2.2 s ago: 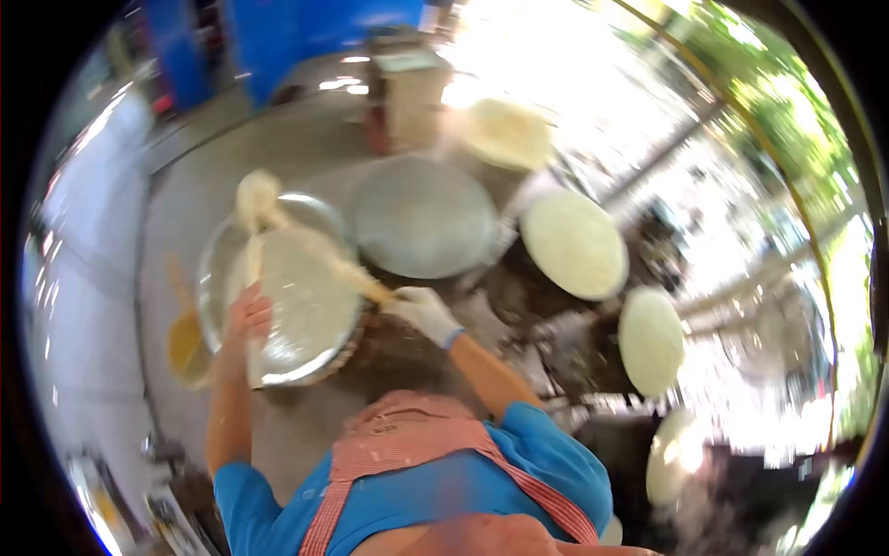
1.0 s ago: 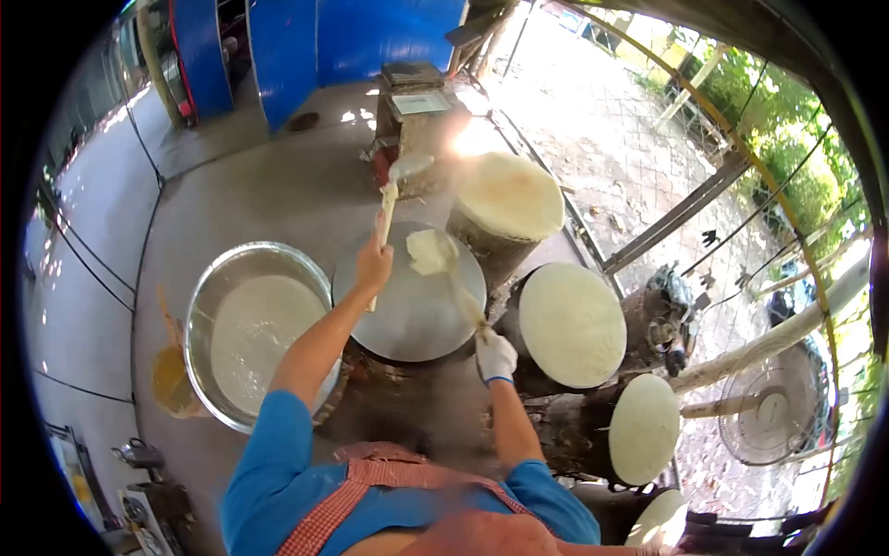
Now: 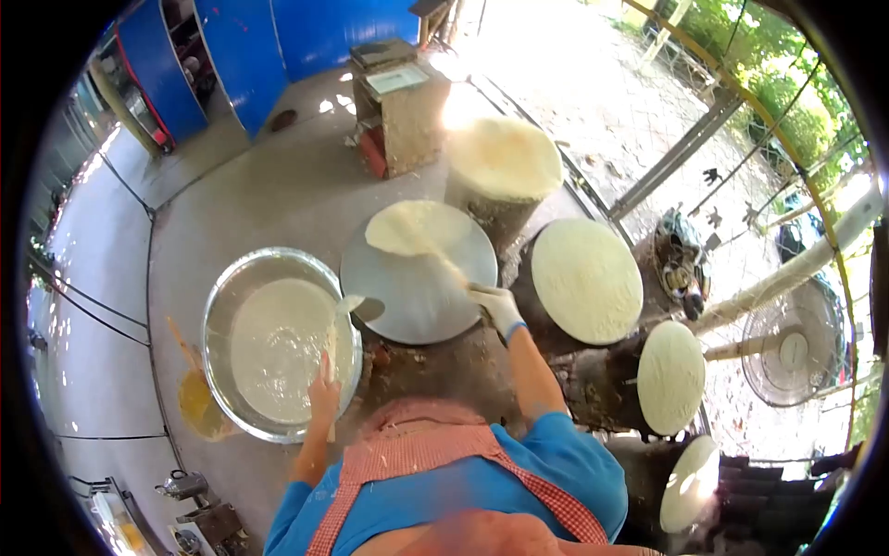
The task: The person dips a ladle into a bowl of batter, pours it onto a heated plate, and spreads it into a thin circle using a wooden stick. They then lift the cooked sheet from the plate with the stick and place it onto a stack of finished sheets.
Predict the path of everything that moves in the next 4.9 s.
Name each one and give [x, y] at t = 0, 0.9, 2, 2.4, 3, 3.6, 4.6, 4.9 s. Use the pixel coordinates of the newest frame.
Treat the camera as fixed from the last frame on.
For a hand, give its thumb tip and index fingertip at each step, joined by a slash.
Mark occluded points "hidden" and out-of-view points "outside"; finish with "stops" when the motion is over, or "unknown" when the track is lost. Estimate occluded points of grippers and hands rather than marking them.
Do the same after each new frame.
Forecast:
long-handled metal ladle: [332, 347] [328, 392] [335, 435] [323, 455] [298, 471] [319, 474] [376, 437] [376, 441]
flat wooden stick: [447, 265] [427, 252] [444, 292] [464, 312] [449, 366] [435, 360] [490, 270] [449, 264]
left hand: [335, 386]/[324, 356] [355, 429]/[329, 408] [366, 459]/[343, 446] [351, 485]/[328, 471] [308, 496]/[310, 502] [327, 501]/[329, 516] [380, 458]/[386, 469] [382, 465]/[383, 471]
right hand: [472, 291]/[468, 289] [464, 265]/[460, 268] [501, 277]/[494, 280] [529, 303]/[530, 306] [465, 406]/[474, 399] [444, 374]/[449, 366] [503, 301]/[507, 298] [474, 305]/[476, 297]

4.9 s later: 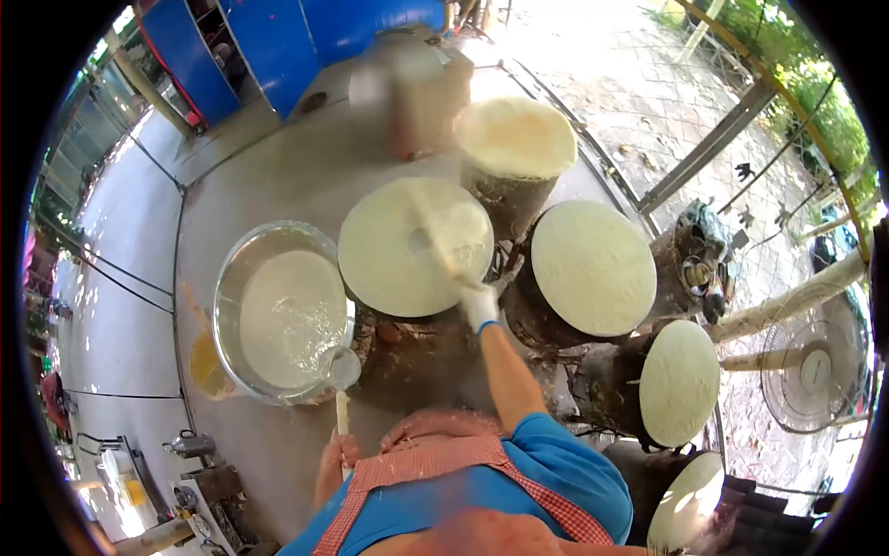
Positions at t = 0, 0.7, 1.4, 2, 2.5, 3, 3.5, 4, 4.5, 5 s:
long-handled metal ladle: [342, 406] [307, 403] [379, 293] [368, 368] [511, 428] [549, 412] [520, 386] [538, 412] [539, 419] [546, 416]
flat wooden stick: [440, 239] [471, 250] [439, 316] [484, 321] [664, 491] [628, 449] [654, 378] [634, 391] [697, 334] [728, 340]
thin round cooked sheet: [679, 384] [679, 384] [679, 384] [679, 384] [679, 384] [679, 384] [679, 384] [686, 379] [695, 371] [709, 380]
left hand: [344, 430]/[343, 437] [306, 418]/[302, 428] [389, 302]/[383, 304] [352, 388]/[350, 405] [497, 431]/[483, 441] [537, 413]/[527, 419] [506, 390]/[493, 397] [525, 420]/[513, 429] [532, 431]/[532, 429] [537, 422]/[539, 430]
right hand: [463, 282]/[467, 274] [483, 281]/[488, 279] [460, 347]/[469, 348] [494, 368]/[506, 367] [631, 515]/[629, 517] [605, 497]/[608, 499] [628, 427]/[643, 428] [669, 430]/[675, 423] [725, 394]/[729, 392] [730, 406]/[734, 408]

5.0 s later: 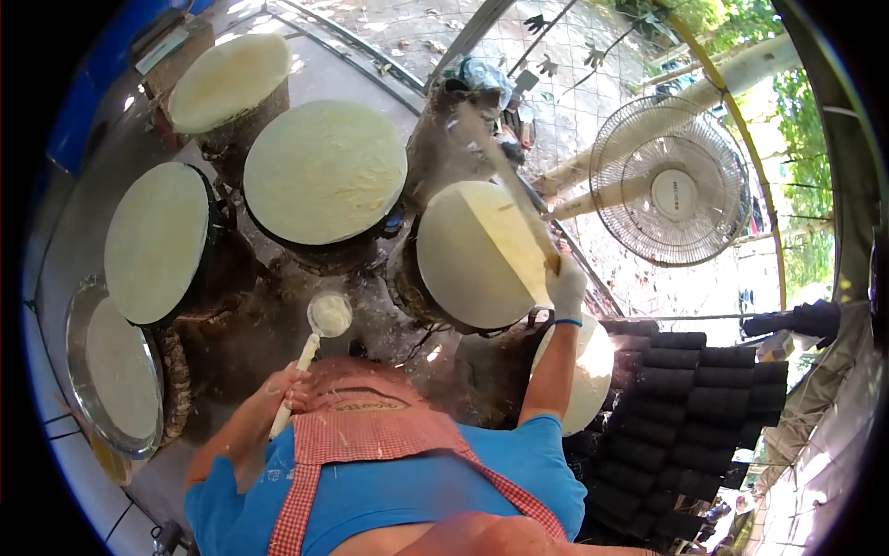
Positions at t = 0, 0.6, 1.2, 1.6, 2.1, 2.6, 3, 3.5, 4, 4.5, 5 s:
long-handled metal ladle: [307, 354] [317, 345] [200, 366] [171, 363] [157, 332] [161, 257] [371, 287] [548, 405] [525, 417] [529, 390] [512, 414]
flat wooden stick: [511, 185] [683, 226] [287, 67] outside [287, 39] [248, 129] [419, 298] [591, 408] [572, 431] [574, 410] [554, 436]
thin round cooked sheet: [511, 239] [599, 253] [380, 150] [213, 24] [219, 76] [230, 86] stops
narrow strip of cooked batter: hidden hidden hidden hidden hidden hidden hidden [451, 200] [437, 201] [430, 178] [450, 336]
left hand: [301, 365]/[306, 373] [312, 358]/[307, 366] [204, 387]/[205, 371] [180, 387]/[178, 371] [164, 354]/[161, 336] [168, 276]/[163, 285] [381, 308]/[383, 311] [449, 219]/[446, 217] [457, 186]/[454, 182] [450, 160]/[443, 159] [520, 323]/[537, 313]
right hand: [550, 262]/[558, 263] [645, 287]/[647, 293] [379, 55]/[388, 52] outside [263, 77]/[267, 84] [242, 251]/[241, 254] [365, 377]/[357, 378] [522, 467]/[519, 468] [498, 479]/[490, 469] [501, 461]/[495, 455] [475, 481]/[468, 473]

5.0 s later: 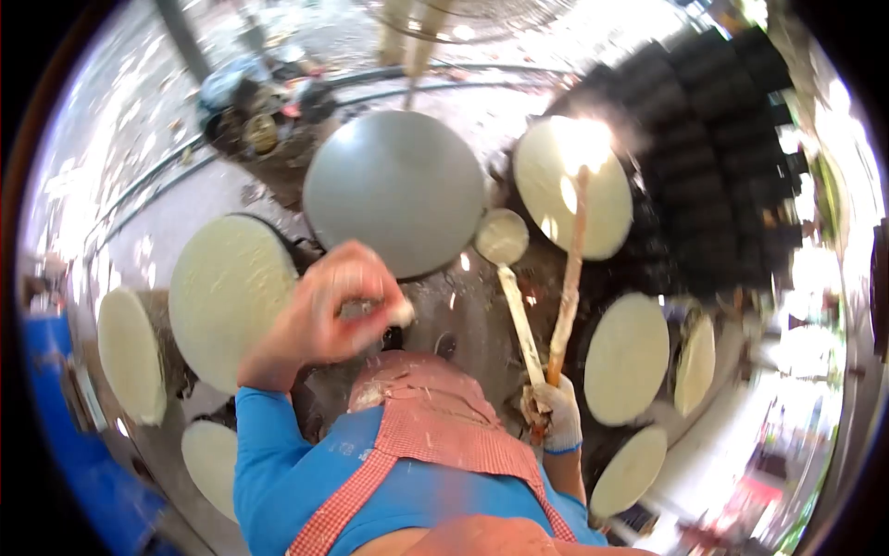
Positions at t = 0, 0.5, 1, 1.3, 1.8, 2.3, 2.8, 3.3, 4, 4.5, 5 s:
long-handled metal ladle: [517, 303] [550, 367] [581, 394] [558, 374] [570, 475] [543, 481] [495, 453] [517, 449] [547, 462] [462, 535] [359, 555]
flat wooden stick: [571, 285] [585, 362] [599, 399] [588, 441] [562, 527] [571, 481] [669, 439] [758, 384] [705, 403] [604, 374] outside
thin round cooked sheet: [628, 471] [628, 471] [628, 471] [628, 471] [628, 471] [631, 505] [658, 499] [714, 413] [693, 370] hidden hidden
narrow strip of cooked batter: [401, 311] [470, 471] [475, 530] stops
left hand: [393, 307]/[386, 299] [531, 450]/[553, 435] [566, 406]/[564, 401] [548, 391]/[549, 383] [557, 480]/[561, 481] [530, 489]/[536, 488] [482, 461]/[492, 462] [507, 461]/[515, 458] [536, 479]/[549, 473] [469, 539]/[467, 532] [369, 555]/[365, 550]
right hand: [538, 388]/[531, 382] [534, 425]/[532, 418] [551, 445]/[549, 440] [552, 475]/[554, 473] [532, 553]/outside [569, 515]/[576, 515] [663, 483]/[665, 484] [748, 416]/[747, 415] [682, 398]/[679, 400] [605, 409]/[602, 404] [352, 553]/[346, 543]

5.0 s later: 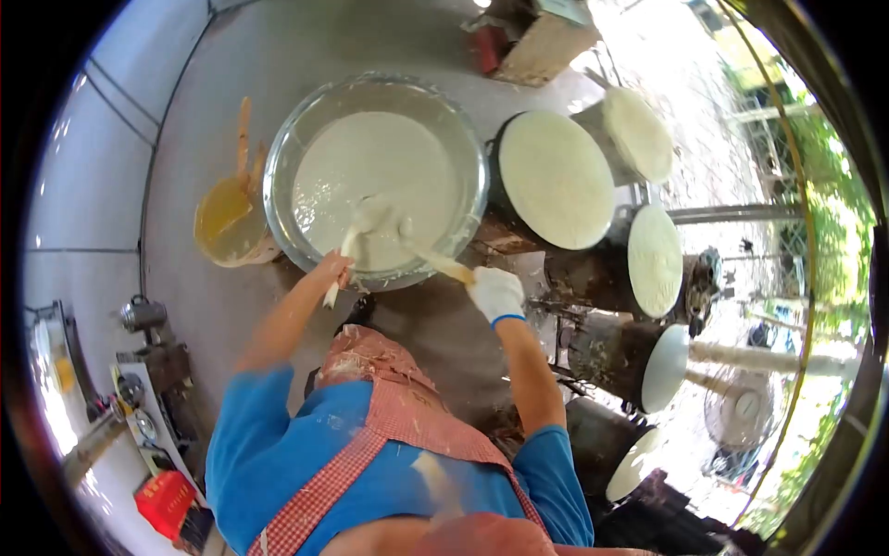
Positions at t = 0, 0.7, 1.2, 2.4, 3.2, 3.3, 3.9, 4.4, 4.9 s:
long-handled metal ladle: [350, 245] [389, 127] [354, 248] [531, 273] [695, 386] [692, 383] [720, 361] [661, 336] [659, 337]
flat wooden stick: [435, 259] [508, 161] [465, 265] [548, 324] [671, 446] [674, 435] [672, 410] [680, 377] [674, 408]
left hand: [354, 265]/[352, 256] [385, 187]/[375, 171] [343, 254]/[347, 257] [517, 272]/[515, 285] [686, 395]/[688, 386] [683, 393]/[687, 380] [701, 362]/[717, 356] [644, 337]/[659, 330] [644, 342]/[655, 330]
right hand: [474, 286]/[487, 283] [545, 251]/[555, 233] [490, 294]/[493, 290] [557, 376]/[554, 374] [646, 471]/[643, 471] [657, 454]/[657, 452] [660, 417]/[656, 416] [666, 394]/[663, 393] [663, 413]/[660, 410]

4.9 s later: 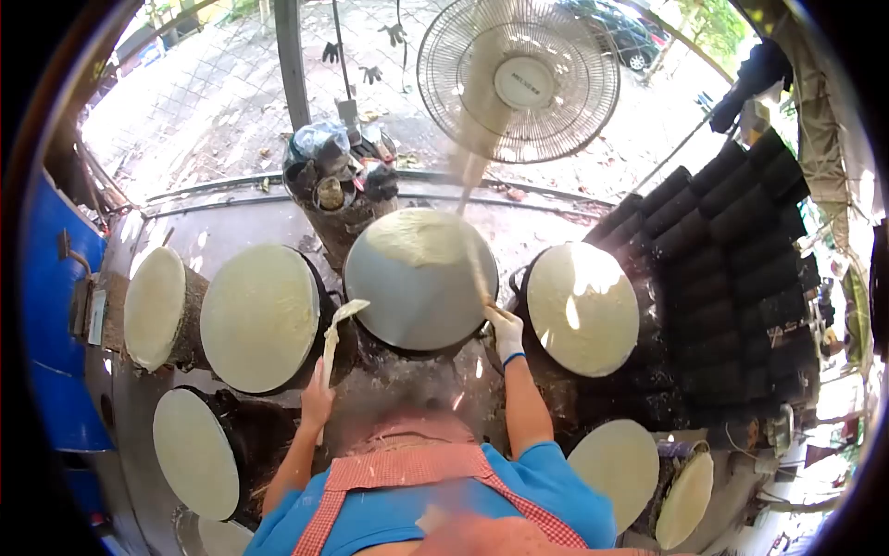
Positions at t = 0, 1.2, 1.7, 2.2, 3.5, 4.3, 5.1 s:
long-handled metal ladle: [331, 347] [332, 439] [330, 453] [320, 476] [299, 481] [341, 447] [310, 446]
flat wooden stick: [479, 275] [408, 251] [401, 277] [425, 306] [408, 373] [481, 354] [438, 300]
left hand: [329, 391]/[318, 360] [357, 468]/[335, 450] [358, 481]/[336, 467] [345, 503]/[323, 489] [302, 518]/[307, 494] [341, 473]/[344, 474] [311, 464]/[311, 473]
right hand: [479, 309]/[476, 306] [468, 271]/[463, 271] [467, 273]/[459, 271] [492, 296]/[485, 293] [426, 393]/[434, 389] [484, 374]/[487, 367] [460, 357]/[460, 353]

